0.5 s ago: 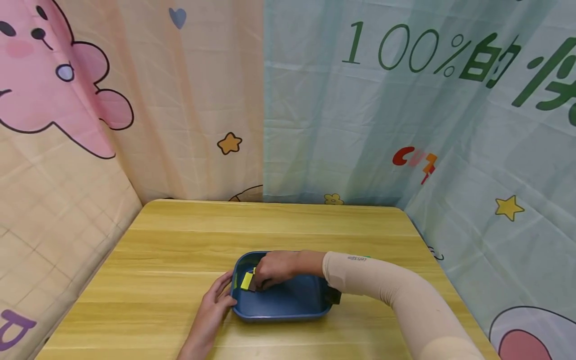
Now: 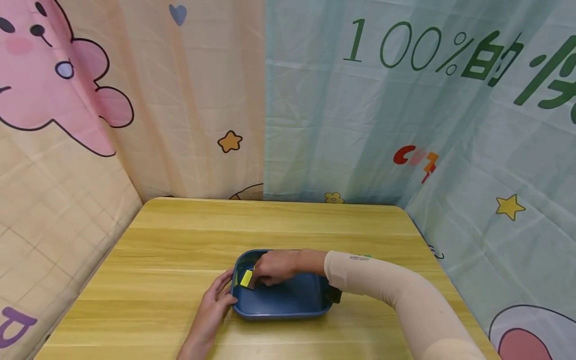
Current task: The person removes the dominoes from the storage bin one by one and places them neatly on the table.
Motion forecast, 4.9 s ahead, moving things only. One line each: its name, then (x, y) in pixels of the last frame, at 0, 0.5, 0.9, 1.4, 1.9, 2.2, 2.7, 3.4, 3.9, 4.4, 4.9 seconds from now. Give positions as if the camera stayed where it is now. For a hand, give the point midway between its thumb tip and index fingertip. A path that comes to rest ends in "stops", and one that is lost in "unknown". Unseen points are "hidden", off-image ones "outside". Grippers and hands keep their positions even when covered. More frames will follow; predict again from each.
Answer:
brown domino: (264, 273) (264, 268) (268, 268) (287, 256) (310, 254) (331, 255) (362, 266) (378, 278) (377, 283) stops
right hand: (253, 288) (261, 271) (267, 269) (285, 256) (309, 251) (330, 254) (363, 263) (378, 277) (377, 280) (378, 281) (371, 272)

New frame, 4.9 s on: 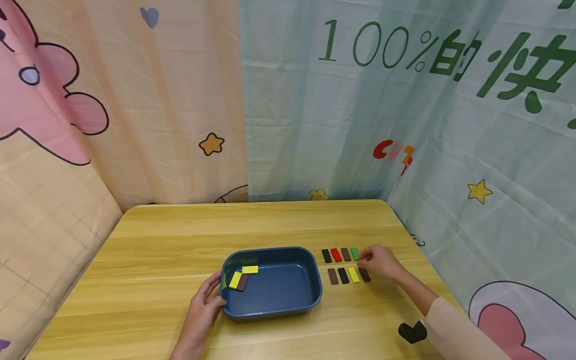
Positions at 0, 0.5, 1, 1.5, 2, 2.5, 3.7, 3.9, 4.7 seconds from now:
yellow domino: (250, 269) (250, 269) (250, 269) (250, 269) (250, 269) (249, 269) (252, 275) (253, 271) (278, 255)
right hand: (357, 264) (337, 255) (307, 250) (276, 256) (252, 267) (244, 277) (250, 276) (252, 273) (275, 256)

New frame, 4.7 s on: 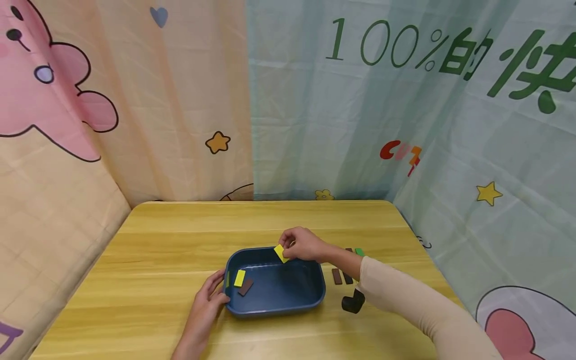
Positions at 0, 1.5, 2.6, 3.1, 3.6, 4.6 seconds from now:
yellow domino: (282, 253) (338, 267) (343, 296) stops
right hand: (280, 254) (338, 268) (342, 298) (341, 299) (342, 300) (335, 280)

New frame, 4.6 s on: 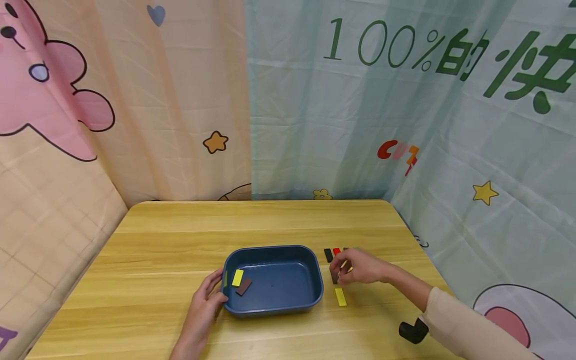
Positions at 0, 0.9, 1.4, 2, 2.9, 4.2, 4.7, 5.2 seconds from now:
brown domino: (243, 287) (243, 287) (243, 287) (242, 288) (242, 288) (252, 270) (264, 263) (287, 257)
right hand: (333, 279) (287, 270) (262, 275) (243, 287) (240, 292) (250, 275) (265, 267) (288, 258)

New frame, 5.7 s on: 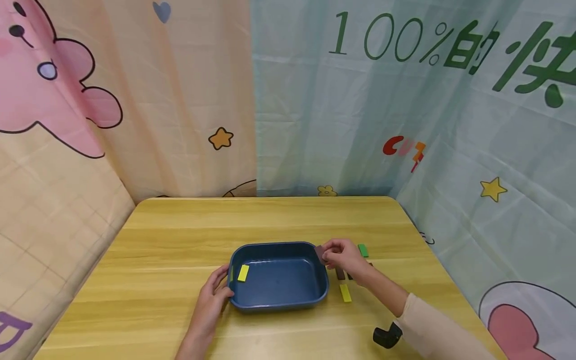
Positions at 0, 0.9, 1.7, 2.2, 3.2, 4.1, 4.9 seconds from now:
brown domino: (321, 254) (362, 286) (358, 291) stops
right hand: (321, 255) (361, 288) (360, 296) (359, 281) (321, 257) (276, 255) (243, 270)

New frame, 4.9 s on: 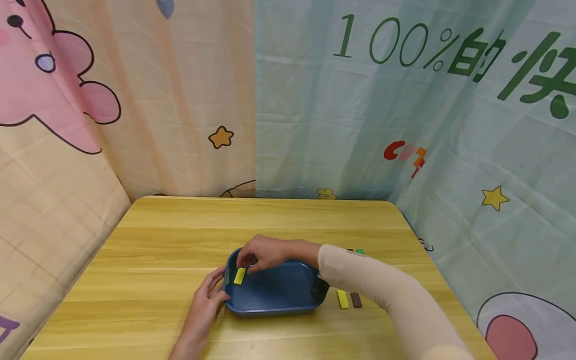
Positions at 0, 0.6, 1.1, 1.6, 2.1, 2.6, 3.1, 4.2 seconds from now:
yellow domino: (239, 276) (241, 277) (244, 282) (243, 282) (240, 281) (253, 273) (268, 265) (297, 260)
right hand: (241, 272) (237, 284) (236, 285) (238, 288) (237, 286) (251, 277) (266, 270) (293, 263)

